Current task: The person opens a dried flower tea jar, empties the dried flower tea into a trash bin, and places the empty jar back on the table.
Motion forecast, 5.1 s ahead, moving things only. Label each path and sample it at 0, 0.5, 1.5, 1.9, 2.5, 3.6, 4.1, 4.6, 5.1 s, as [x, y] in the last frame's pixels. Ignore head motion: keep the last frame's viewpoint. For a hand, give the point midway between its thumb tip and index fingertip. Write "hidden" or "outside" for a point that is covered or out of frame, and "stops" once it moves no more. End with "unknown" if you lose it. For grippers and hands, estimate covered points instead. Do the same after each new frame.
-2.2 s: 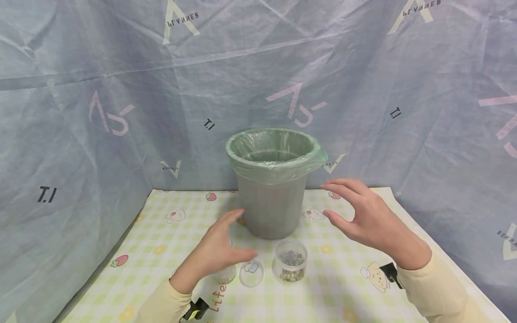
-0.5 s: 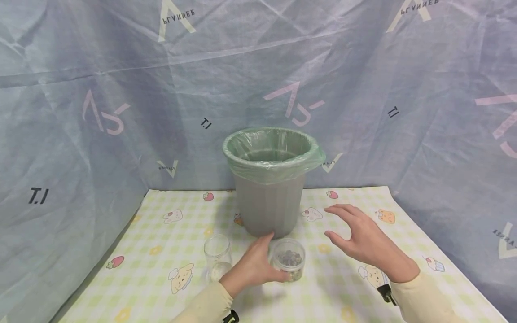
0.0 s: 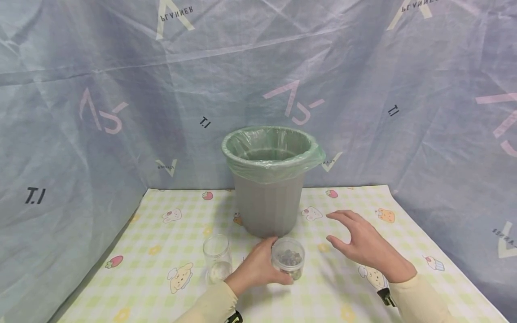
clear plastic jar of dried flower tea: [288, 263] [287, 262] [288, 262] [288, 259] [287, 248] [275, 224] stops
translucent round jar lid: [288, 251] [288, 251] [289, 251] [290, 248] [291, 238] [287, 219] [289, 216] [289, 218] [289, 220]
left hand: [285, 259] [287, 262] [287, 262] [287, 261] [287, 249] [277, 227] stops
right hand: [329, 227] [328, 230] [329, 230] [331, 226] [331, 220] [314, 208] [301, 205] [290, 208] [287, 212]

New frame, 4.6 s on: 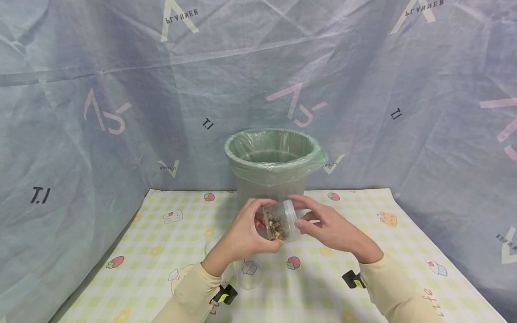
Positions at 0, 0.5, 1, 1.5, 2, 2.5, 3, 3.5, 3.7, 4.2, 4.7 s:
left hand: [279, 222] [279, 226] [281, 228] [280, 229] [281, 228] [280, 229] [279, 230] stops
right hand: [293, 210] [290, 214] [288, 214] [288, 214] [287, 214] [285, 215] [285, 217] [283, 221] [283, 220] [284, 222] [284, 226]

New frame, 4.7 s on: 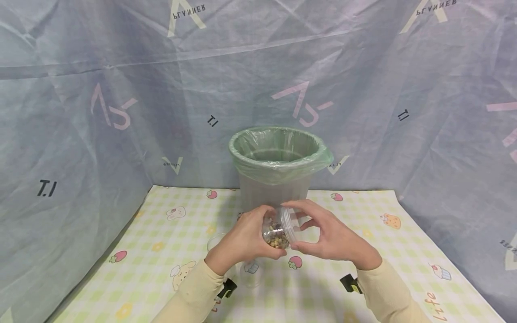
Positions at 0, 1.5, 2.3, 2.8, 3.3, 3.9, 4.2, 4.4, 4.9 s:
right hand: [288, 226] [290, 228] [291, 213] [290, 213] [289, 215] [287, 217] stops

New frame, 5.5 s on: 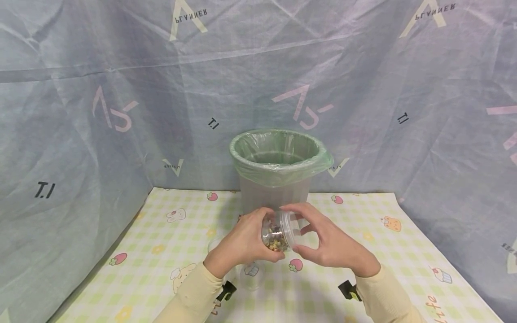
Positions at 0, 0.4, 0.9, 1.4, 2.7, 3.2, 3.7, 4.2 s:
right hand: [288, 229] [290, 232] [291, 235] [291, 234] [290, 217] [291, 221] stops

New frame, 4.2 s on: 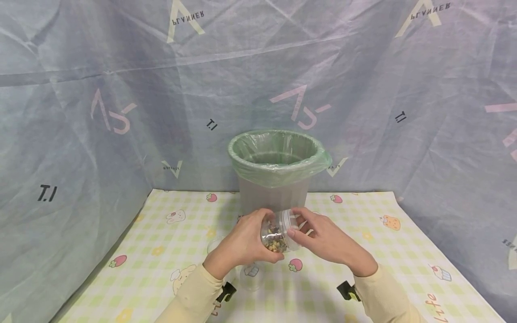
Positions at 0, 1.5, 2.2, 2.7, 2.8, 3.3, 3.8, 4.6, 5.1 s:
right hand: [289, 222] [289, 228] [291, 233] [292, 234] [292, 234] [292, 234] [290, 227] [289, 216] [289, 217]

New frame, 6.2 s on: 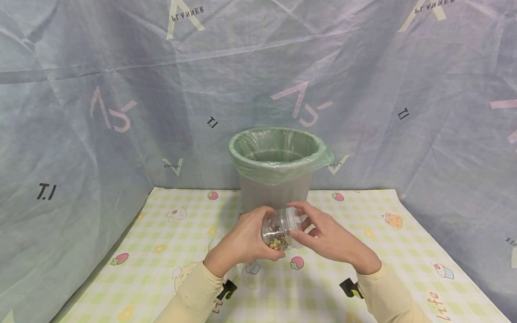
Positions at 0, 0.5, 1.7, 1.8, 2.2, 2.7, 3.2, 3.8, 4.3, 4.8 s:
translucent round jar lid: [295, 226] [296, 225] [320, 249] [321, 254] [324, 270] [326, 275] [327, 277] stops
right hand: [290, 219] [293, 218] [314, 249] [316, 253] [320, 268] [322, 276] [321, 280] [321, 279] [322, 268] [325, 232]

